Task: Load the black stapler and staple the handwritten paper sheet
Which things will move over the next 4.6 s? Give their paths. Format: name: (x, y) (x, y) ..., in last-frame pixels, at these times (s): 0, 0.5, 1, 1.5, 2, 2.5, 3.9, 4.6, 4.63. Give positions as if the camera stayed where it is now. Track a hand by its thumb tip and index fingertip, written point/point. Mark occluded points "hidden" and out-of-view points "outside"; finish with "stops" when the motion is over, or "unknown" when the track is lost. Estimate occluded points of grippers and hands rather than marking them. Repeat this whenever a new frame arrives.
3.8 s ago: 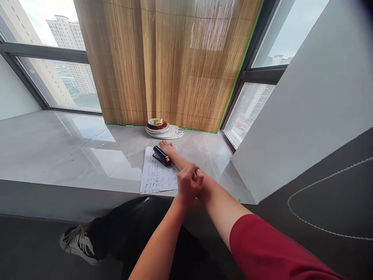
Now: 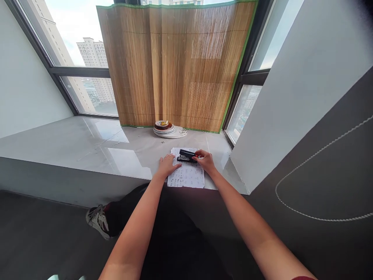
left hand: (180, 164)/(176, 157) (180, 165)/(173, 154) (166, 148)/(167, 145) (172, 153)/(175, 150) (179, 150)/(176, 147) (186, 159)/(185, 153) (186, 158)/(185, 156) (165, 147)/(168, 147) (164, 148)/(167, 147)
right hand: (192, 156)/(195, 155) (190, 158)/(192, 152) (192, 157)/(187, 154) (190, 159)/(184, 159) (191, 157)/(191, 153) (191, 156)/(189, 155) (191, 160)/(186, 159) (208, 147)/(206, 147) (209, 147)/(207, 147)

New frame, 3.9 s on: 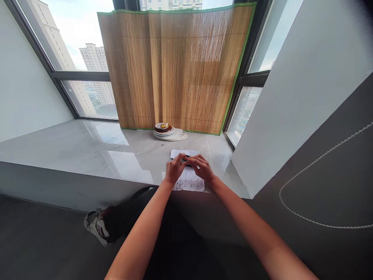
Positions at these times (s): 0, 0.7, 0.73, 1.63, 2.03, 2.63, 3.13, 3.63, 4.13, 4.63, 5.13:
black stapler: (186, 161) (187, 160) (187, 160) (187, 160) (187, 160) (189, 159) (190, 159) (191, 159) (199, 156) (194, 157) (191, 161)
small staple strip: (163, 145) (163, 145) (163, 145) (169, 149) (172, 150) (175, 158) hidden hidden hidden hidden hidden
left hand: (186, 161)/(186, 159) (165, 150)/(168, 150) (164, 151)/(167, 150) unknown
right hand: (191, 164)/(186, 162) (208, 149)/(206, 150) (209, 150)/(208, 150) (213, 154)/(207, 152) (209, 152)/(206, 152) (191, 161)/(189, 156) (192, 162)/(190, 156) (192, 161)/(190, 156) (200, 155)/(197, 151) (195, 156)/(193, 152) (192, 163)/(191, 158)

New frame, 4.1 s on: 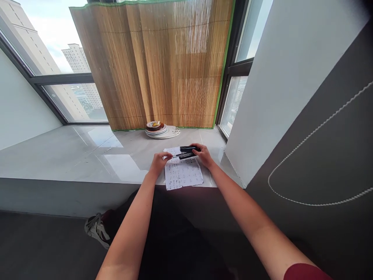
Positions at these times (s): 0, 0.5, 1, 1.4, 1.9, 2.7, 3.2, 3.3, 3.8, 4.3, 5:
black stapler: (189, 152) (182, 154) (178, 157) (167, 157) (167, 157) (167, 157) (167, 157) (173, 157) (202, 156) (197, 161) (192, 164)
handwritten paper sheet: (183, 168) (183, 168) (184, 169) (198, 170) (178, 169) (185, 166) (185, 167) (186, 166) (185, 165) (183, 166) (181, 166)
left hand: (171, 157)/(172, 157) (173, 155)/(173, 154) (165, 155)/(164, 155) (162, 154)/(162, 154) (156, 149)/(156, 150) (162, 155)/(166, 154) (171, 160)/(173, 156) (172, 160)/(173, 156) (182, 157)/(185, 154) (198, 170)/(196, 158) (198, 173)/(205, 167)
right hand: (192, 150)/(189, 147) (187, 152)/(185, 149) (185, 159)/(184, 154) (205, 147)/(203, 148) (175, 150)/(174, 145) (186, 148)/(185, 143) (186, 145)/(183, 146) (182, 151)/(180, 148) (214, 156)/(207, 149) (210, 161)/(203, 153) (208, 162)/(201, 155)

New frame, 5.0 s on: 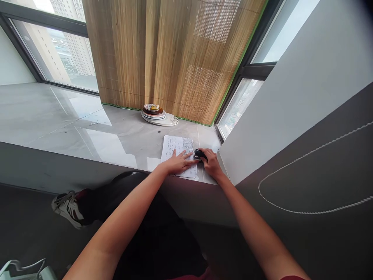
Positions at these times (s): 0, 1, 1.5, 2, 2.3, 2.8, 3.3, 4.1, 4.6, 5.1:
black stapler: (200, 156) (196, 154) (195, 154) (195, 155) (198, 153) (197, 148) (183, 142) (179, 146) stops
left hand: (191, 166)/(199, 162) (191, 168)/(197, 162) (191, 168)/(197, 163) (191, 168)/(197, 163) (189, 167)/(195, 161) (184, 163)/(187, 156) (185, 163)/(188, 155) (182, 163)/(185, 163) (163, 140)/(166, 141) (157, 138)/(163, 138)
right hand: (203, 157)/(197, 149) (199, 156)/(191, 149) (198, 156)/(190, 149) (198, 158)/(188, 151) (200, 155)/(197, 145) (199, 149)/(200, 146) (184, 142)/(184, 140) (179, 147)/(179, 142) (193, 145)/(192, 143) (192, 146)/(193, 146)

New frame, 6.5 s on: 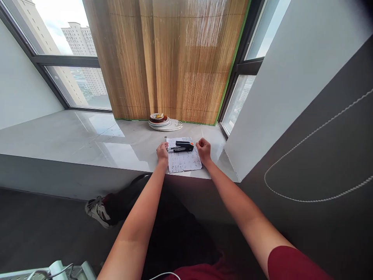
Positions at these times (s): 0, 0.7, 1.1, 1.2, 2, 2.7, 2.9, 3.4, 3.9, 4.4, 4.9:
left hand: (164, 144)/(169, 143) (164, 141)/(170, 140) (167, 144)/(172, 141) (169, 145)/(172, 140) (184, 148)/(186, 144) (164, 138)/(163, 137) (169, 139)/(168, 137) (163, 142)/(167, 141) (168, 143)/(170, 143) (171, 145)/(175, 142) (179, 152)/(178, 151)
right hand: (196, 144)/(198, 146) (187, 151)/(187, 147) (190, 151)/(182, 147) (192, 149)/(184, 146) (184, 152)/(181, 146) (206, 141)/(206, 142) (205, 142)/(204, 142) (206, 140)/(203, 138) (190, 144)/(189, 146) (186, 152)/(185, 146) (186, 154)/(184, 148)

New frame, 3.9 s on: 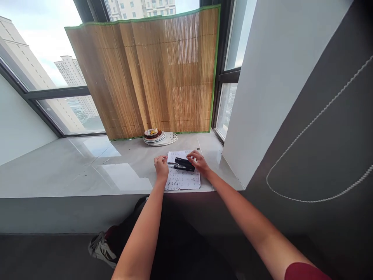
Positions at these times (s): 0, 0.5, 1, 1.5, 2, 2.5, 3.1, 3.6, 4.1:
black stapler: (184, 165) (185, 163) (185, 165) (186, 164) (187, 166) (185, 164) (202, 165) (211, 166) (211, 166)
handwritten paper sheet: (183, 171) (183, 171) (183, 171) (183, 171) (183, 171) (183, 171) (203, 171) (211, 171) (172, 174)
left hand: (165, 158)/(167, 158) (168, 160)/(172, 156) (177, 167)/(176, 165) (177, 167)/(177, 166) (180, 169)/(177, 163) (177, 166)/(175, 163) (168, 161)/(170, 161) (165, 159)/(168, 160) (146, 159)/(149, 159)
right hand: (188, 157)/(186, 158) (185, 166)/(182, 159) (185, 168)/(182, 162) (186, 167)/(184, 159) (188, 170)/(184, 162) (184, 168)/(182, 160) (201, 169)/(200, 163) (198, 154)/(196, 151) (161, 158)/(158, 156)

